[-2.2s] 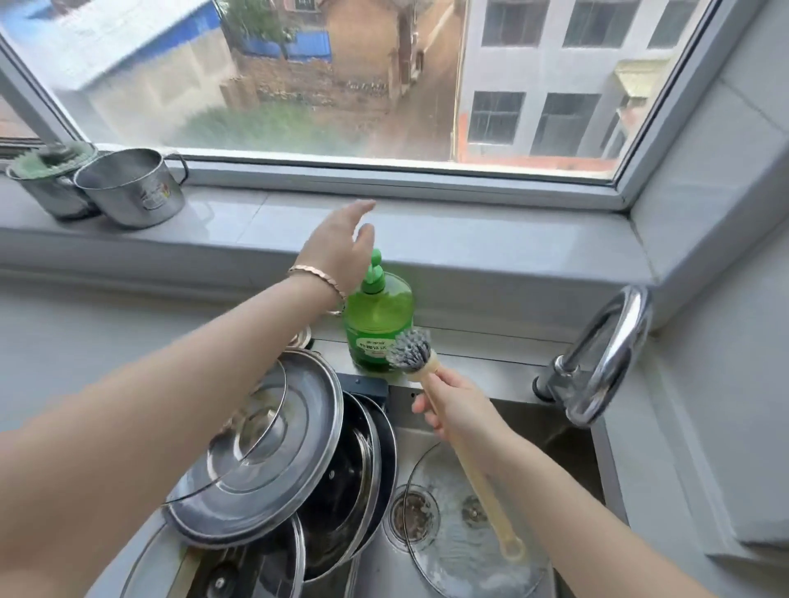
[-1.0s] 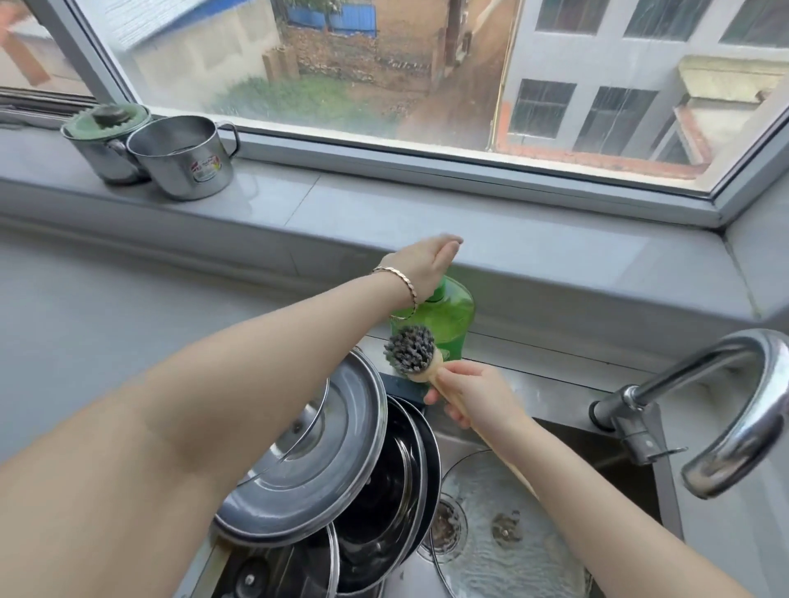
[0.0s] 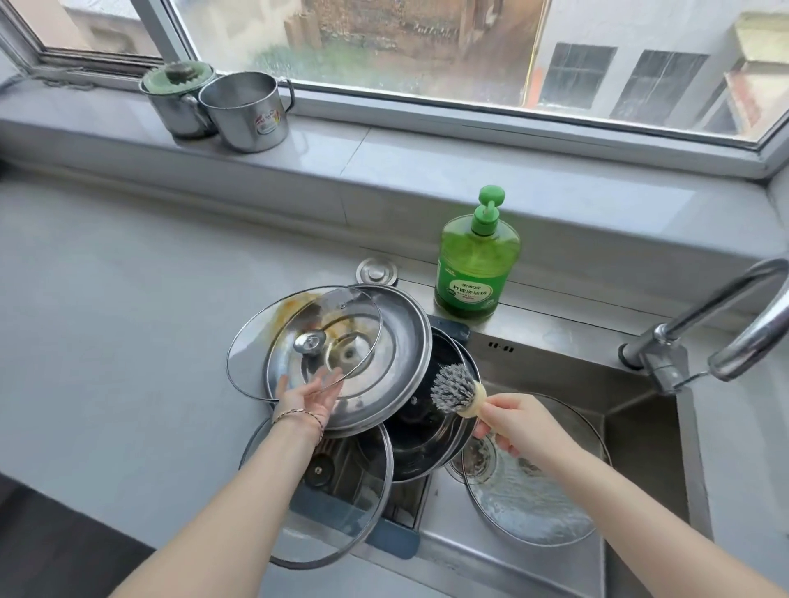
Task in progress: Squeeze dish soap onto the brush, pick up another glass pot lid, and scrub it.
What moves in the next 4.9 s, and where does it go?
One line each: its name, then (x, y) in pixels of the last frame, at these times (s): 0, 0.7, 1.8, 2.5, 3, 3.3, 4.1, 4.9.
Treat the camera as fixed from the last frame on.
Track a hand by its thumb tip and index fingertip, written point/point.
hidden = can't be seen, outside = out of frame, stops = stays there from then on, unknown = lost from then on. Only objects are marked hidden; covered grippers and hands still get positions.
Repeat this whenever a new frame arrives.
dish brush with beige handle and grey bristles: (496, 412) (685, 473) (668, 546) (708, 583) (641, 529) (652, 510) (680, 484) (726, 526)
glass pot lid with steel knob: (306, 344) (516, 405) (607, 498) (590, 483) (631, 525) (626, 513) (630, 549) (610, 533)
left hand: (327, 387)/(291, 370) (442, 492)/(456, 378) (502, 567)/(536, 448) (495, 554)/(522, 435) (531, 576)/(558, 462) (522, 564)/(552, 450) (518, 586)/(560, 478) (502, 576)/(542, 470)
right hand: (481, 410)/(465, 421) (613, 429)/(590, 388) (593, 481)/(563, 441) (625, 500)/(604, 461) (581, 471)/(565, 428) (587, 454)/(573, 412) (631, 419)/(618, 379) (680, 467)/(669, 427)

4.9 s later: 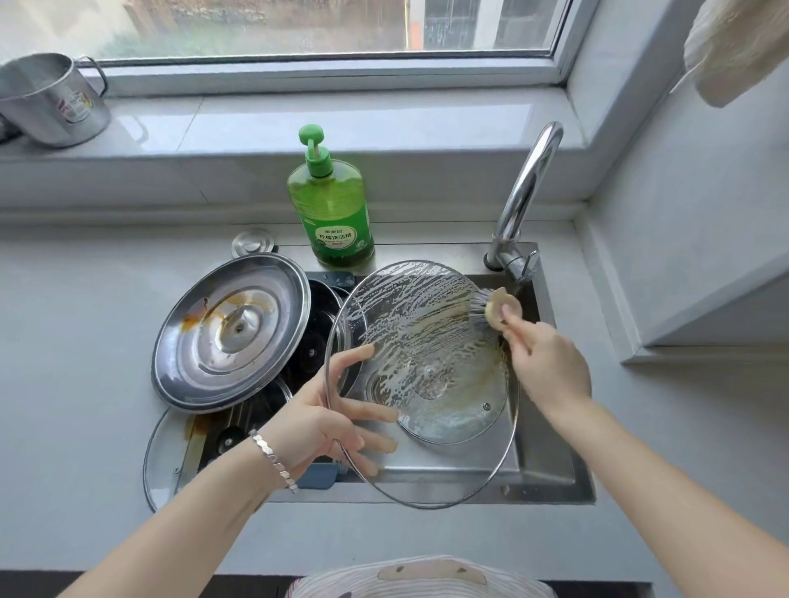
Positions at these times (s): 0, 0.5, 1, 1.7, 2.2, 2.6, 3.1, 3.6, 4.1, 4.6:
dish brush with beige handle and grey bristles: (542, 360) (523, 369) (527, 393) (528, 410) (531, 421) (530, 420) (531, 400) (565, 386) (500, 409) (486, 384)
glass pot lid with steel knob: (424, 382) (423, 379) (408, 362) (401, 349) (400, 344) (400, 328) (423, 331) (436, 435) (430, 406) (432, 407)
left hand: (357, 449)/(386, 359) (361, 447)/(385, 354) (350, 438)/(372, 345) (349, 429)/(365, 334) (353, 427)/(366, 331) (372, 413)/(358, 321) (389, 400)/(376, 346) (366, 417)/(395, 352) (363, 456)/(381, 351) (373, 457)/(389, 357)
right hand: (506, 328)/(496, 300) (485, 336)/(472, 311) (475, 360)/(459, 337) (469, 379)/(452, 355) (471, 393)/(456, 368) (521, 345)/(517, 366) (502, 363)/(497, 346) (516, 370)/(498, 354) (442, 376)/(421, 355) (438, 352)/(427, 313)

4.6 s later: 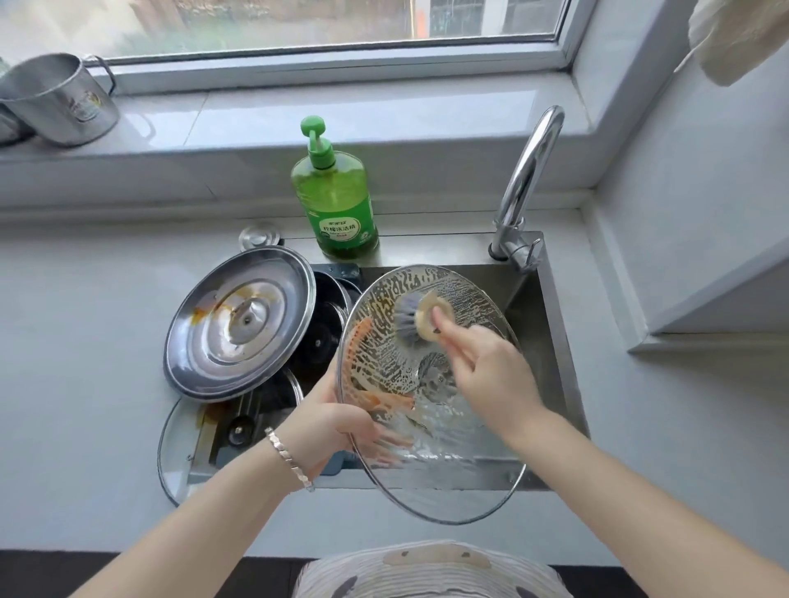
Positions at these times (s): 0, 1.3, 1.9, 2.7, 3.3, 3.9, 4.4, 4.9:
dish brush with beige handle and grey bristles: (487, 370) (534, 359) (519, 378) (539, 379) (563, 405) (554, 421) (550, 442) (553, 413)
glass pot lid with steel knob: (433, 392) (413, 360) (396, 344) (394, 328) (386, 333) (384, 342) (383, 348) (406, 378)
left hand: (374, 440)/(390, 344) (357, 420)/(358, 312) (345, 406)/(344, 299) (350, 389)/(343, 288) (339, 391)/(333, 295) (338, 392)/(336, 307) (330, 403)/(334, 309) (344, 412)/(355, 327)
right hand: (439, 339)/(428, 300) (491, 326)/(479, 296) (473, 342)/(456, 313) (493, 345)/(475, 321) (488, 370)/(465, 346) (475, 385)/(453, 363) (477, 414)/(450, 400) (478, 384)/(455, 362)

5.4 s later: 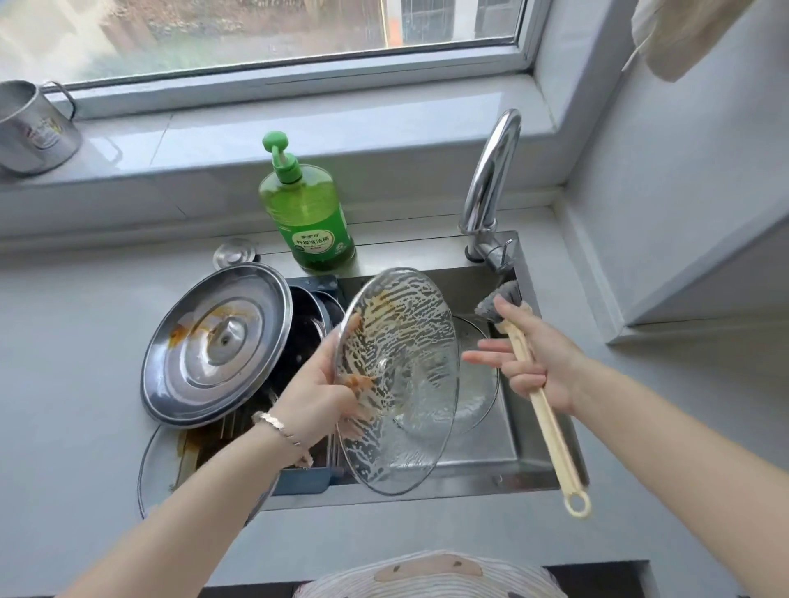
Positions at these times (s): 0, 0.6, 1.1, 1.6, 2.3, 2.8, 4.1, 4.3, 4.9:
dish brush with beige handle and grey bristles: (539, 397) (552, 402) (564, 413) (513, 418) (528, 420) (524, 425) (476, 448) (507, 419) (542, 428)
glass pot lid with steel knob: (397, 380) (453, 373) (429, 370) (383, 373) (382, 391) (378, 394) (357, 365) (364, 370) (360, 365)
left hand: (355, 405)/(376, 323) (450, 435)/(478, 377) (317, 341)/(361, 358) (329, 320)/(359, 342) (367, 336)/(382, 380) (346, 340)/(373, 366) (285, 336)/(320, 349) (282, 342)/(321, 354) (270, 341)/(313, 351)
right hand: (489, 301)/(476, 344) (503, 358)/(507, 344) (519, 386)/(507, 360) (439, 376)/(445, 328) (419, 364)/(425, 353) (415, 364)/(418, 356) (361, 412)/(370, 399) (389, 367)/(398, 367) (426, 387)/(434, 388)

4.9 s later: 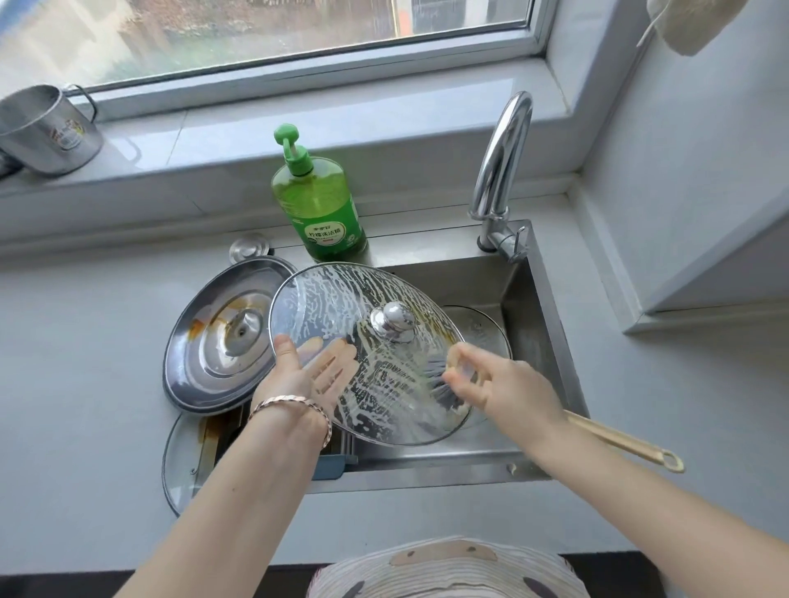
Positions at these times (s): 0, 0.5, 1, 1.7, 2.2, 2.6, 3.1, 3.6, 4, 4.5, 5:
dish brush with beige handle and grey bristles: (555, 413) (493, 419) (516, 382) (496, 384) (481, 336) (494, 376) (526, 336) (564, 380) (532, 446) (500, 423) (492, 343)
glass pot lid with steel knob: (372, 353) (393, 367) (409, 405) (407, 422) (395, 396) (398, 398) (411, 405) (414, 391) (402, 363) (425, 368) (440, 375)
left hand: (284, 329)/(325, 339) (327, 323)/(359, 341) (343, 328)/(370, 355) (368, 341)/(389, 373) (373, 348)/(383, 362) (374, 350)/(385, 365) (370, 355)/(386, 366) (370, 335)/(381, 349) (362, 323)/(379, 335) (410, 415)/(413, 399) (378, 406)/(412, 331)
right hand: (437, 372)/(446, 375) (373, 402)/(377, 389) (395, 360)/(395, 343) (372, 369)/(367, 345) (409, 303)/(412, 296) (382, 358)/(385, 324) (467, 300)/(471, 302) (467, 346)/(468, 336) (484, 335)/(491, 372) (455, 354)/(464, 373) (457, 365)/(466, 345)

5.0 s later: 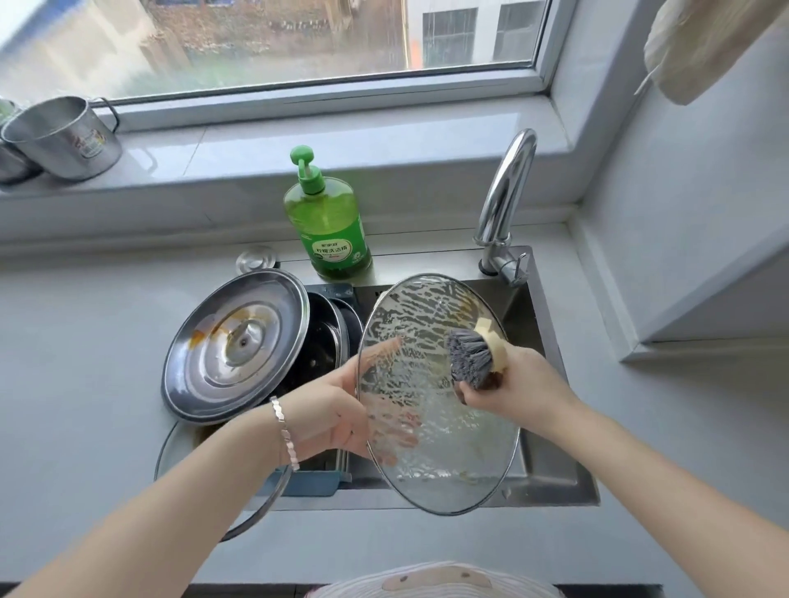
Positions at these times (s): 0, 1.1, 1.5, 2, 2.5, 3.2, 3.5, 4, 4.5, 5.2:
dish brush with beige handle and grey bristles: (491, 364) (519, 406) (536, 399) (524, 357) (518, 369) (534, 358) (552, 373) (554, 382) (536, 339) (542, 334)
glass pot lid with steel knob: (439, 393) (423, 432) (424, 424) (427, 429) (415, 412) (421, 410) (423, 414) (426, 403) (417, 401) (425, 414)
left hand: (377, 421)/(414, 348) (362, 480)/(413, 378) (364, 473)/(413, 368) (366, 483)/(421, 375) (352, 469)/(406, 364) (344, 466)/(397, 356) (348, 465)/(399, 355) (351, 461)/(394, 347) (340, 437)/(377, 341) (348, 470)/(407, 363)
right hand: (456, 384)/(465, 365) (433, 366)/(432, 341) (439, 350)/(442, 346) (427, 315)/(427, 295) (425, 346)/(422, 324) (473, 329)/(472, 316) (469, 337)/(470, 313) (469, 348)/(470, 337) (480, 314)/(484, 295) (452, 293)/(451, 285)

